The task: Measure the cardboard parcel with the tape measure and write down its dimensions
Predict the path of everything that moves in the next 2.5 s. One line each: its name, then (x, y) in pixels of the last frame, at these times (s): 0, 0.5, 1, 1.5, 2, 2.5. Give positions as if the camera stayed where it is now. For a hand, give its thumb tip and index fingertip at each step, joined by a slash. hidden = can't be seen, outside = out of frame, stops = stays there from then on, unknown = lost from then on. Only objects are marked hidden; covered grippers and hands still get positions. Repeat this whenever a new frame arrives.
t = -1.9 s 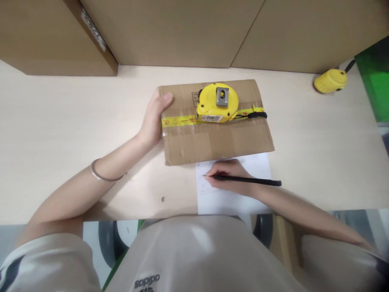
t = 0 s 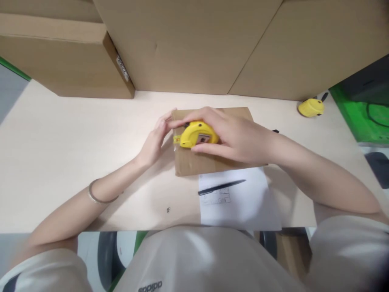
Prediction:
yellow tape measure with metal clip: (199, 135) (233, 133) (283, 127) (234, 130) (271, 139) (252, 158)
left hand: (163, 121)/(181, 119) (177, 137)/(184, 127) (176, 136)/(184, 126) (173, 134)/(184, 123) (189, 161)/(207, 128) (223, 189)/(224, 166)
right hand: (197, 149)/(183, 127) (228, 140)/(213, 124) (276, 136)/(269, 119) (229, 143)/(227, 127) (256, 155)/(257, 144) (258, 157)/(246, 166)

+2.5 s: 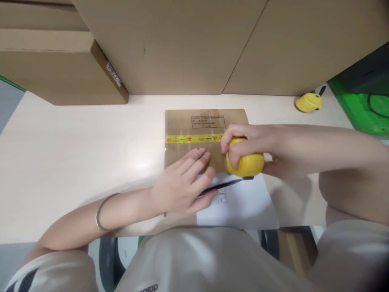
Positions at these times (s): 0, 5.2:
yellow tape measure with metal clip: (245, 160) (208, 124)
right hand: (250, 159)/(238, 168) (231, 186)/(241, 189)

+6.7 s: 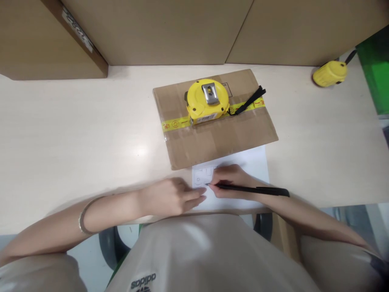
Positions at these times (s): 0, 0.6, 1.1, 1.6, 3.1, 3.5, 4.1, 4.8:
yellow tape measure with metal clip: (207, 101) (207, 101) (207, 101) (207, 101) (207, 101) (207, 101) (211, 104) (235, 107)
black pen: (248, 189) (244, 188) (244, 189) (243, 187) (226, 183) stops
white sheet of paper: (231, 182) (231, 182) (231, 182) (230, 183) (225, 195) stops
left hand: (194, 200)/(204, 197) (190, 197)/(203, 196) (191, 199)/(203, 196) (192, 201)/(202, 197) (157, 148)/(139, 118) (164, 91)/(168, 83) (164, 115)/(179, 100) (165, 112)/(179, 100)
right hand: (213, 186)/(222, 191) (211, 188)/(216, 192) (213, 187)/(219, 192) (209, 181)/(214, 187) (255, 167)/(249, 163) (284, 121)/(259, 141) (208, 116)/(208, 90) (230, 124)/(228, 99)

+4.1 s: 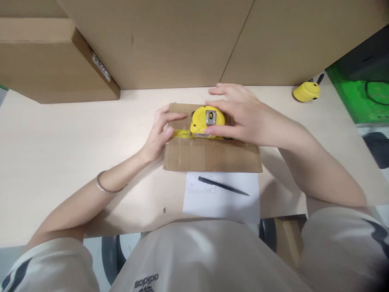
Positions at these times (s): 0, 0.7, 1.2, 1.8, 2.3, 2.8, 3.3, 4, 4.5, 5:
small cardboard parcel with yellow tape: (211, 137) (212, 138) (212, 138) (212, 140) (213, 138) (213, 138) (213, 138) (215, 138) (219, 131) (232, 136)
yellow tape measure with metal clip: (208, 121) (227, 123) (287, 128) (200, 135) (242, 165) (233, 82) (233, 85) (304, 116) (316, 122) (240, 80)
left hand: (170, 130)/(182, 117) (170, 128)/(182, 117) (171, 126)/(182, 117) (162, 120)/(182, 112) (217, 199)/(214, 169) (214, 200)/(232, 172) (215, 202)/(232, 172) (178, 136)/(174, 103) (173, 117)/(175, 89) (189, 167)/(165, 93)
right hand: (206, 131)/(205, 109) (224, 136)/(221, 116) (275, 140)/(275, 125) (205, 137)/(188, 134) (248, 161)/(234, 168) (241, 92)/(223, 89) (237, 93)/(222, 90) (285, 124)/(283, 113) (311, 119)/(298, 124) (226, 107)/(233, 43)

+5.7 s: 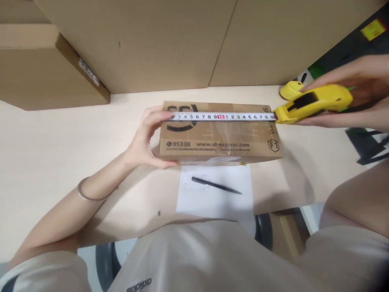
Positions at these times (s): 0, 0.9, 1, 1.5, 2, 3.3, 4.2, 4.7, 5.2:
small cardboard parcel with yellow tape: (220, 132) (213, 130) (204, 128) (202, 130) stops
yellow tape measure with metal clip: hidden (168, 64) (178, 83) (201, 123) stops
black pen: (216, 186) (216, 186) (216, 186) (216, 186) (215, 187) (234, 186) (235, 185) (239, 185) (212, 191)
left hand: (177, 168)/(172, 115) (173, 157)/(149, 92) (158, 124)/(151, 91) unknown

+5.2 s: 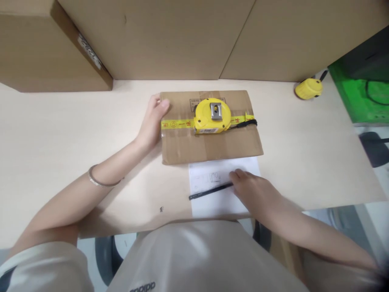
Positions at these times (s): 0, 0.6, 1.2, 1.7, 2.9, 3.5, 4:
yellow tape measure with metal clip: (212, 116) (207, 121) (266, 104) (248, 104) (235, 69) (239, 138) (267, 115)
left hand: (167, 100)/(170, 96) (146, 100)/(176, 104) (165, 118)/(175, 105) (165, 117)/(175, 105) (219, 184)/(235, 161) (216, 185)/(246, 176) (157, 102)/(179, 108)
right hand: (247, 185)/(238, 187) (200, 138)/(206, 104) (256, 121)/(257, 102) (238, 123)/(240, 107) (228, 55)/(223, 81) (248, 137)/(229, 133) (269, 106)/(269, 120)

